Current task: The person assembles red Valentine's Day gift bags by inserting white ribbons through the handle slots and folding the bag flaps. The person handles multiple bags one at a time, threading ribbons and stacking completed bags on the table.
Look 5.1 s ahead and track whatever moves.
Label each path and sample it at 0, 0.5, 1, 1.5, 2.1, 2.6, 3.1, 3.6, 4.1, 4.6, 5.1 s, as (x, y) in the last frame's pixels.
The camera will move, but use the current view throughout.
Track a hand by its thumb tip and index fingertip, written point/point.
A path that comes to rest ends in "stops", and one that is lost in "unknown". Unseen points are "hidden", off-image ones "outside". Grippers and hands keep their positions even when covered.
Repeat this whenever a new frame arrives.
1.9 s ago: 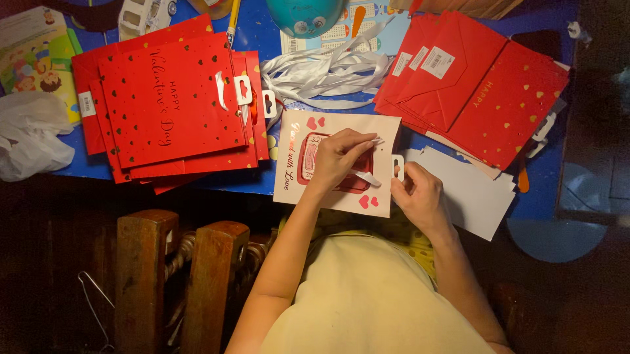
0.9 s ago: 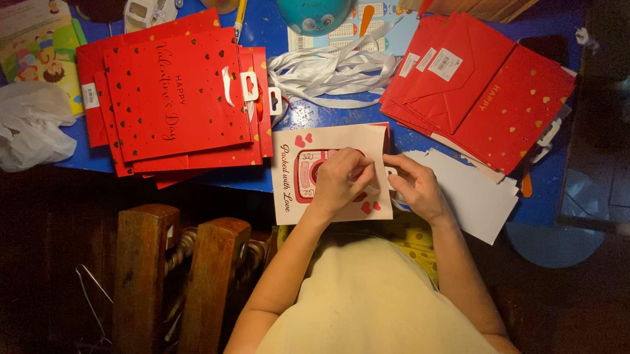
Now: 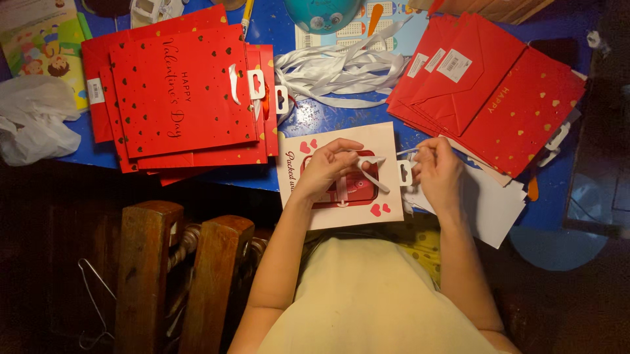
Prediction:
cream 'Packed with Love' gift bag: (341, 177) (345, 174) (345, 186) (346, 186) (374, 183) (376, 180) (363, 198) (361, 202) (365, 208) (366, 209) (376, 198)
white ribbon handle: (374, 177) (394, 171) (395, 183) (395, 196) (411, 174) (406, 167) (388, 196) (389, 205) (391, 215) (389, 223) (395, 203)
left hand: (355, 154)/(362, 147) (357, 151)/(356, 135) (364, 151)/(355, 146) (365, 162)/(355, 158) (350, 151)/(344, 152) (347, 150)/(341, 153) (367, 184)/(387, 152) (367, 192)/(376, 182) (366, 204)/(367, 201) (371, 206)/(372, 202) (360, 187)/(359, 184)
right hand: (423, 150)/(421, 151) (503, 140)/(490, 139) (455, 159)/(455, 137) (428, 181)/(420, 175) (434, 166)/(431, 155) (432, 178)/(422, 161) (394, 192)/(393, 182) (390, 191)/(377, 185) (381, 203)/(376, 197) (382, 220)/(385, 217) (413, 195)/(402, 188)

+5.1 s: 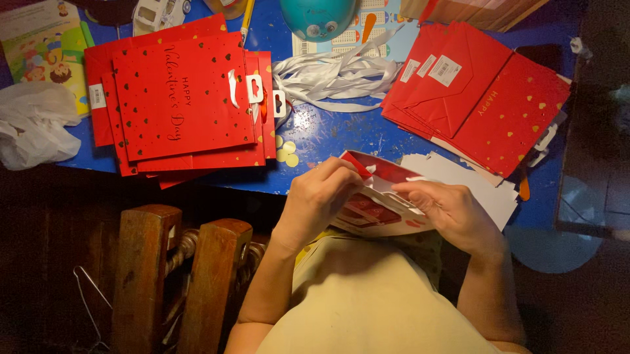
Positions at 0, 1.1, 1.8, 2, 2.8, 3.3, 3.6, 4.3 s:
cream 'Packed with Love' gift bag: (372, 197) (383, 189) (411, 169) (383, 139) (380, 162) (378, 155) stops
left hand: (356, 186)/(356, 182) (362, 200)/(362, 193) (330, 182)/(334, 174) (338, 181)/(339, 184) (371, 184)/(370, 163) (370, 159)/(363, 131) stops
right hand: (408, 194)/(398, 187) (417, 219)/(395, 201) (451, 186)/(462, 174) (484, 171)/(524, 126) (433, 145)/(424, 130) (329, 18)/(324, 11) outside outside

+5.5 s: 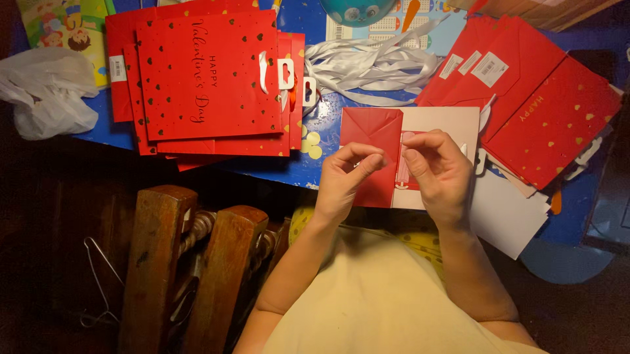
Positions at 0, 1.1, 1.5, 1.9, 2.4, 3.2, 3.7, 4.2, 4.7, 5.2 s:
small piece of clear tape: (396, 154) (393, 185) (396, 185) (394, 182) (391, 185) (395, 186) (404, 177) (396, 160) (395, 168) (396, 167)
left hand: (378, 160)/(380, 155) (390, 192)/(379, 173) (393, 193)/(380, 175) (386, 188)/(372, 174) (384, 190)/(370, 175) (388, 192)/(372, 176) (394, 178)/(376, 166) (370, 167)/(372, 163) (388, 171)/(380, 159) (389, 172)/(383, 163)
right hand: (406, 153)/(408, 144) (413, 187)/(407, 191) (412, 186)/(407, 190) (407, 177)/(404, 191) (414, 189)/(401, 191) (432, 181)/(405, 184) (409, 175)/(421, 175) (408, 162)/(411, 162) (406, 169)/(403, 166) (412, 169)/(405, 164)

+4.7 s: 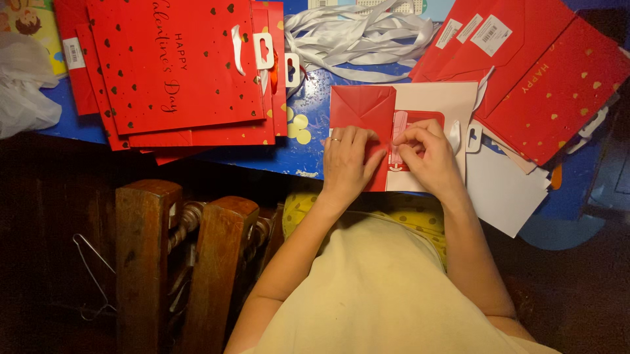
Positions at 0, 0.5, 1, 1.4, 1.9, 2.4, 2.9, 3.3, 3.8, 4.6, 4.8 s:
cream 'Packed with Love' gift bag: (400, 138) (400, 138) (400, 138) (400, 138) (400, 138) (400, 138) (397, 141) (423, 94) (156, 39) (177, 80) (177, 80)
left hand: (382, 150)/(374, 137) (383, 151)/(377, 142) (384, 152)/(378, 144) (382, 153)/(384, 141) (376, 157)/(393, 128) (390, 167)/(394, 132) (394, 179)/(396, 171) (375, 170)/(381, 160) (317, 158)/(316, 154) (428, 137)/(441, 121) (462, 116)/(481, 94)
right hand: (401, 146)/(398, 143) (407, 146)/(400, 140) (406, 146)/(400, 141) (406, 147)/(401, 141) (417, 145)/(421, 129) (463, 147)/(466, 135) (457, 158)/(467, 155) (512, 131)/(514, 138) (304, 65)/(296, 59) (462, 128)/(476, 112) (466, 129)/(488, 108)

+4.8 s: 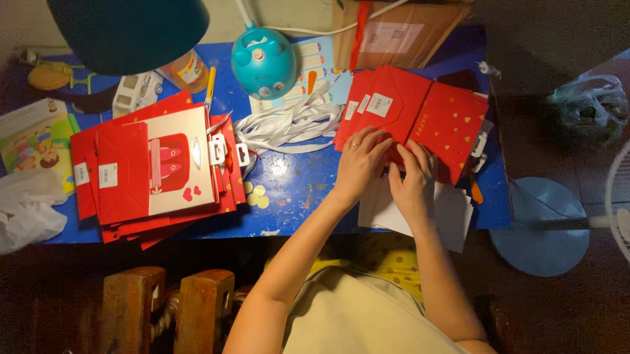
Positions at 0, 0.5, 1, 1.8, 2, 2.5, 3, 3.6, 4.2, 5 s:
red Valentine's gift bag with gold hearts: (418, 123) (420, 132) (412, 141) (324, 190) (317, 200) (290, 186) (288, 180) (317, 189) (285, 187) (304, 184)
white cardboard insert: (418, 211) (418, 211) (418, 211) (418, 211) (418, 211) (418, 211) (418, 211) (413, 205) (320, 204) hidden
left hand: (385, 157)/(390, 137) (392, 153)/(404, 128) (355, 167)/(369, 146) (341, 207)/(342, 176) (342, 217)/(354, 188) (323, 213)/(338, 182) (294, 197)/(308, 174) (314, 200)/(319, 188) (268, 197)/(262, 190) (274, 217)/(268, 185)
right hand: (392, 166)/(400, 147) (429, 180)/(466, 158) (441, 184)/(469, 160) (353, 212)/(346, 202) (338, 223)/(335, 214) (311, 209)/(303, 203) (409, 201)/(415, 182) (410, 226)/(423, 183) (354, 189)/(356, 178) (321, 186)/(317, 180)

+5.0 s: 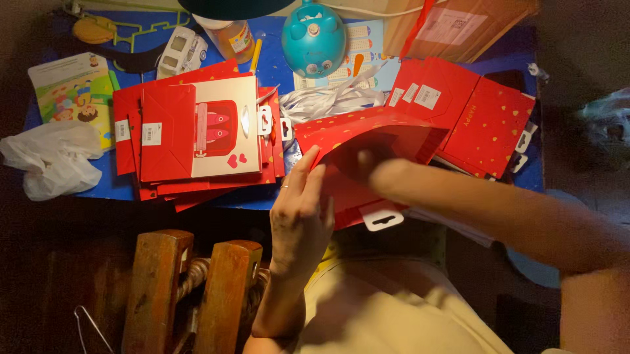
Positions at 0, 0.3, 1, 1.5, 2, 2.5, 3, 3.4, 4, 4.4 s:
red Valentine's gift bag with gold hearts: (362, 165) (359, 164) (374, 170) (370, 166) (367, 169) (369, 166) (356, 156) (369, 142) (369, 153) (370, 153)
left hand: (323, 196)/(324, 163) (324, 195)/(328, 166) (323, 194)/(318, 158) (317, 190)/(314, 154) (315, 197)/(319, 163) (312, 205)/(314, 171) (308, 165)/(306, 139) (338, 185)/(297, 105) (334, 158)/(324, 140) (329, 157)/(325, 145)
right hand: (360, 173)/(356, 167) (336, 156)/(332, 149) (337, 175)/(331, 165) (329, 174)/(322, 160) (320, 176)/(313, 160) (328, 185)/(320, 167) (339, 197)/(329, 174) (438, 193)/(465, 84) (404, 149)/(405, 141) (398, 156)/(398, 148)

